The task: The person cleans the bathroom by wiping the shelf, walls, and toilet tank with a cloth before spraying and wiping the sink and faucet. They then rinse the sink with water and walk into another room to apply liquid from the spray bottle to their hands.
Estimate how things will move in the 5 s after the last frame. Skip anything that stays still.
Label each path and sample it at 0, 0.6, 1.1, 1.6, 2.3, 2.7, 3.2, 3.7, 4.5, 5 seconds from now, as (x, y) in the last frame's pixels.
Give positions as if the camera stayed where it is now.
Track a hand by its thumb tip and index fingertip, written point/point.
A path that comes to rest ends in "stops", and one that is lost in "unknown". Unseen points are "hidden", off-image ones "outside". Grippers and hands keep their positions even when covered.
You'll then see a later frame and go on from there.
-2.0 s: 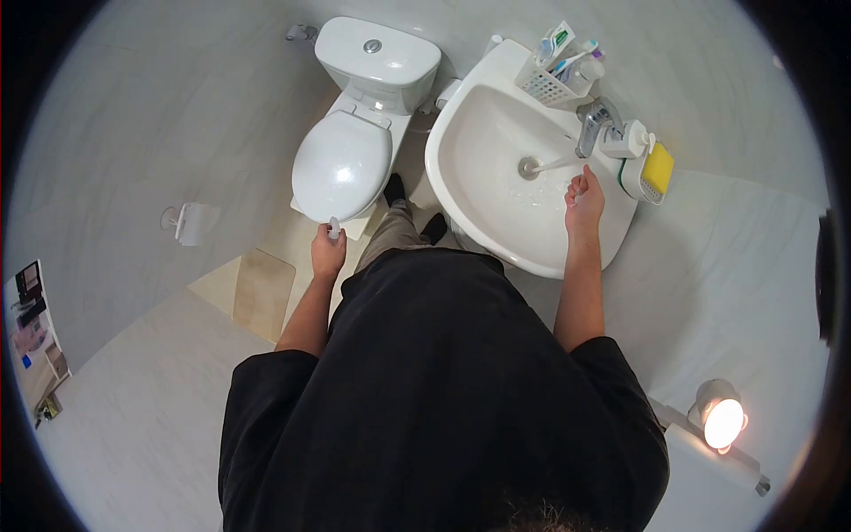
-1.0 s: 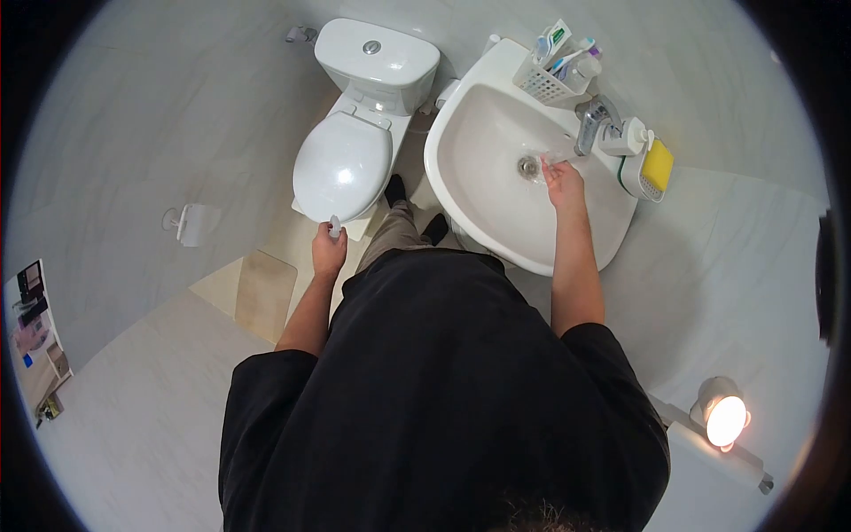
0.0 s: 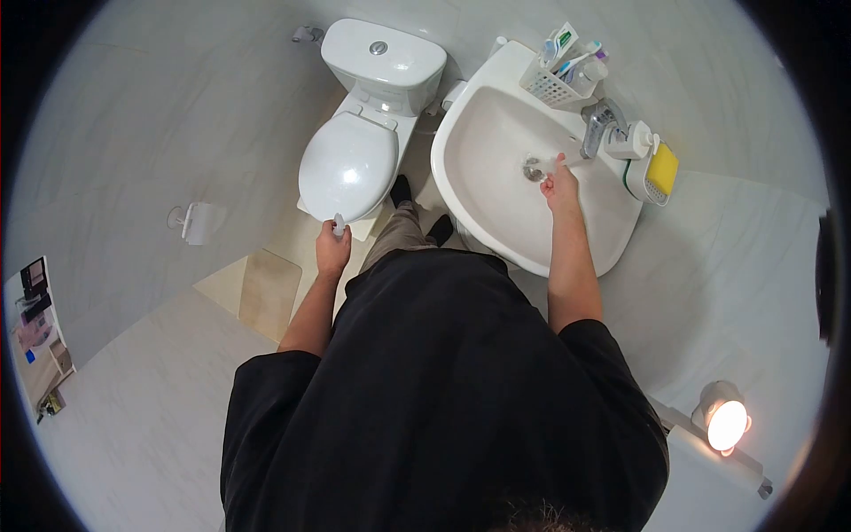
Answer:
thin white wiping cloth: (548, 172) (549, 174) (555, 173) (555, 175) (556, 167) (559, 166) (553, 171) (556, 185) (566, 184) (572, 194)
right hand: (555, 156)/(550, 162) (558, 167)/(554, 166) (558, 158)/(557, 166) (572, 159)/(563, 154) (564, 159)/(558, 153) (570, 156)/(564, 151) (563, 154)/(559, 160) (565, 162)/(567, 183) (564, 180)/(567, 169) (582, 177)/(580, 186)

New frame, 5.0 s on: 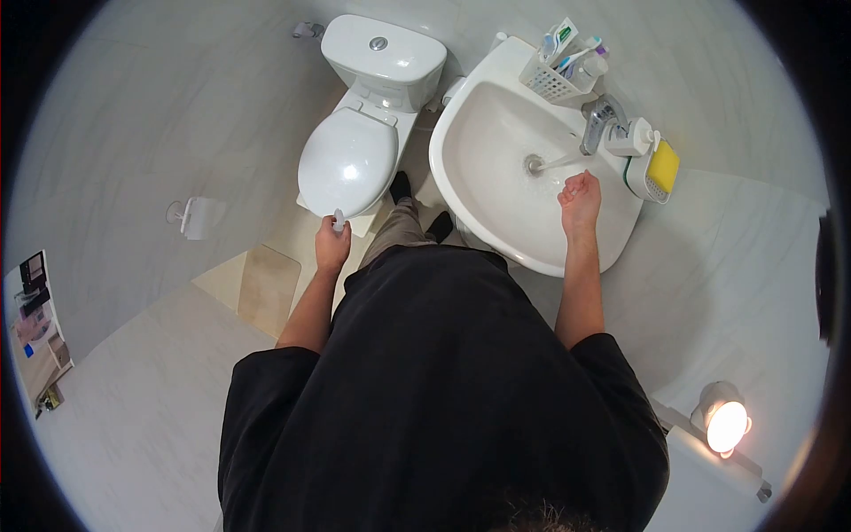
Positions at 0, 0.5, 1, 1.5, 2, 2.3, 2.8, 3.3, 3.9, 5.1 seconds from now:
small white spray bottle: (339, 222) (338, 225) (337, 225) (337, 223) (340, 224) (338, 235) (309, 265) (276, 363) (322, 425) (342, 481)
thin white wiping cloth: (572, 190) hidden hidden hidden (618, 166) (566, 164) (461, 170) (359, 187) (215, 351) (280, 492)
left hand: (347, 222)/(336, 219) (347, 225)/(336, 222) (346, 224)/(335, 222) (345, 223)/(334, 221) (348, 224)/(336, 221) (347, 234)/(334, 232) (316, 262)/(307, 262) (277, 361)/(273, 361) (321, 423)/(321, 427) (341, 481)/(346, 480)
right hand: (582, 173)/(580, 182) (604, 164)/(605, 187) (597, 165)/(597, 182) (611, 182)/(609, 177) (624, 168)/(624, 143) (613, 163)/(610, 130) (582, 178)/(575, 180) (353, 189)/(365, 171) (217, 357)/(218, 352) (280, 497)/(282, 494)

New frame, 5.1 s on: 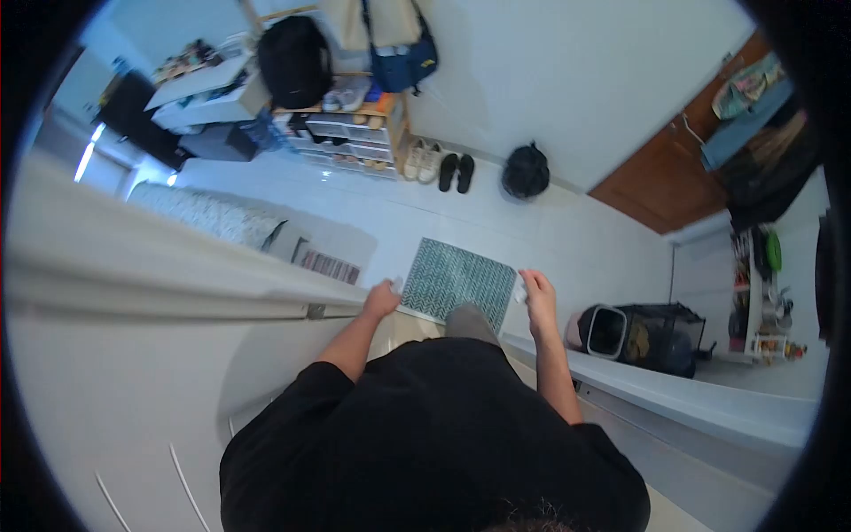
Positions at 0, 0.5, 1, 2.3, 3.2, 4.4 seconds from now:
small white spray bottle: (396, 286) (402, 149) (312, 111) (164, 134) (177, 76) (415, 110)
thin white wiping cloth: (521, 294) (427, 150) (339, 105) (173, 116) (192, 69) (402, 131)
left hand: (398, 297)/(391, 284) (422, 152)/(415, 145) (325, 107)/(318, 103) (169, 126)/(166, 129) (179, 76)/(185, 69) (401, 114)/(414, 124)
right hand: (525, 273)/(518, 273) (435, 151)/(436, 147) (350, 101)/(347, 101) (174, 108)/(176, 109) (206, 59)/(206, 60) (394, 132)/(398, 145)

